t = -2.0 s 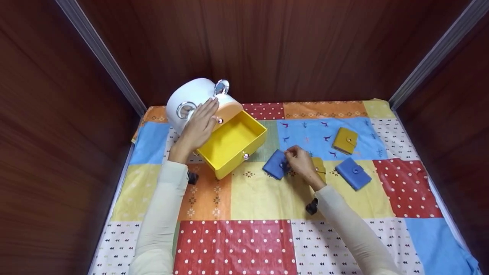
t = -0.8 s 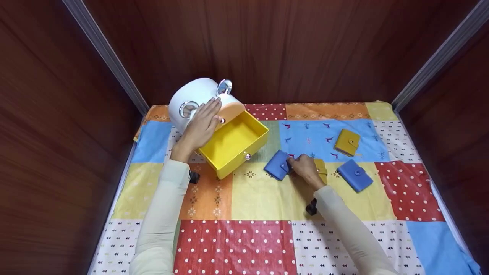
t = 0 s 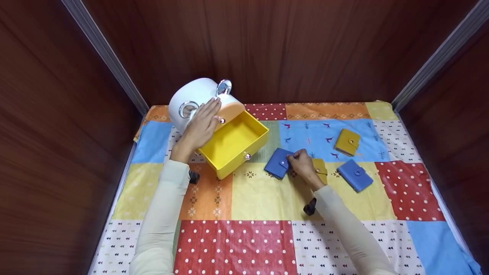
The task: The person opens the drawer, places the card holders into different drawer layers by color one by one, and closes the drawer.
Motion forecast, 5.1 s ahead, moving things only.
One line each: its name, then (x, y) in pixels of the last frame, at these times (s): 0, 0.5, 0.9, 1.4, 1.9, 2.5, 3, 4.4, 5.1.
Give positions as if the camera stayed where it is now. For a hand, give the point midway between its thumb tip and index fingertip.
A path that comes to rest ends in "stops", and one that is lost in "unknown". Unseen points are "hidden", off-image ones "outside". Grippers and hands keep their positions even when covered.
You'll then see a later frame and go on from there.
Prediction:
blue card holder: (279, 163) (278, 162) (278, 161) (280, 154) (284, 146) (288, 138) (287, 132) (265, 124) (248, 129)
right hand: (295, 154) (292, 153) (291, 156) (292, 146) (296, 139) (300, 130) (299, 124) (276, 115) (259, 119)

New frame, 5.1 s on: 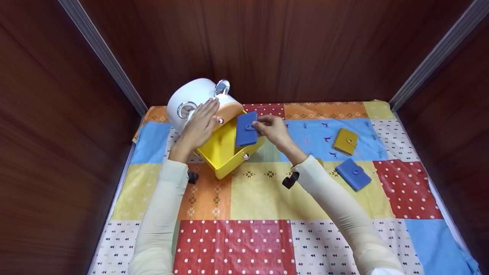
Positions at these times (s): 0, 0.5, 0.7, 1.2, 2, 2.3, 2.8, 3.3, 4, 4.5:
blue card holder: (247, 129) (238, 133) (235, 135) (231, 136) (229, 144) stops
right hand: (258, 119) (249, 124) (246, 126) (241, 127) (243, 130) (244, 130) (250, 127) (262, 125) (287, 125) (301, 124)

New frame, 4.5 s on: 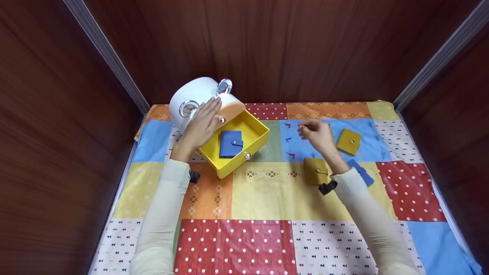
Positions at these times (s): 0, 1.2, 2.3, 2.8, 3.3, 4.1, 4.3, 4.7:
blue card holder: (362, 174) (362, 174) (362, 174) (362, 174) (362, 174) (362, 174) (362, 174) (352, 176)
right hand: (303, 124) (330, 128) (349, 139) (357, 146) (362, 152) (366, 163) stops

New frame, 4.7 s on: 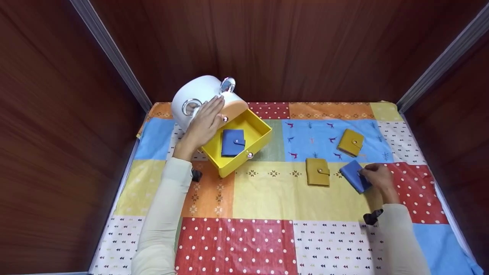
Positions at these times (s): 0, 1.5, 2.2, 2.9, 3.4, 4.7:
blue card holder: (355, 176) (356, 176) (354, 172) (352, 167) (350, 162) (347, 152)
right hand: (366, 166) (366, 166) (365, 164) (364, 160) (363, 156) (359, 145)

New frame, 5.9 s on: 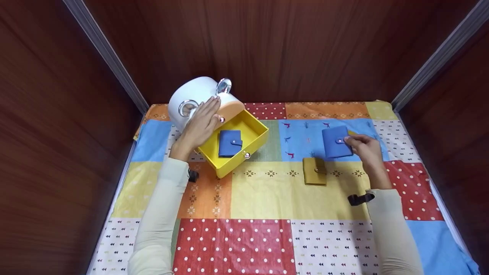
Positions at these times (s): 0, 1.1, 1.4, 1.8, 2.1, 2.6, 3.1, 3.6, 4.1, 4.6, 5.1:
blue card holder: (337, 142) (329, 135) (325, 133) (320, 131) (315, 129) (306, 126) (299, 125) (290, 125) (281, 124) (274, 124) (265, 125)
right hand: (350, 134) (342, 127) (339, 124) (333, 122) (328, 121) (320, 118) (312, 117) (303, 117) (294, 116) (286, 116) (278, 116)

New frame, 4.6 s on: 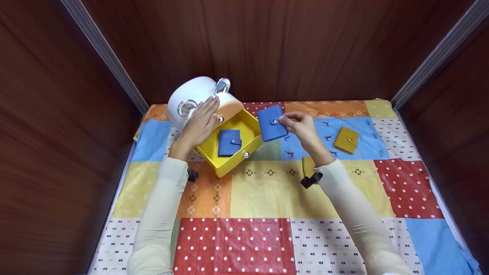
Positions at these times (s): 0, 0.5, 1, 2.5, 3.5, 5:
blue card holder: (273, 123) (265, 124) (256, 124) (243, 130) (241, 135) (241, 135)
right hand: (285, 115) (277, 115) (269, 116) (253, 123) (255, 124) (256, 150)

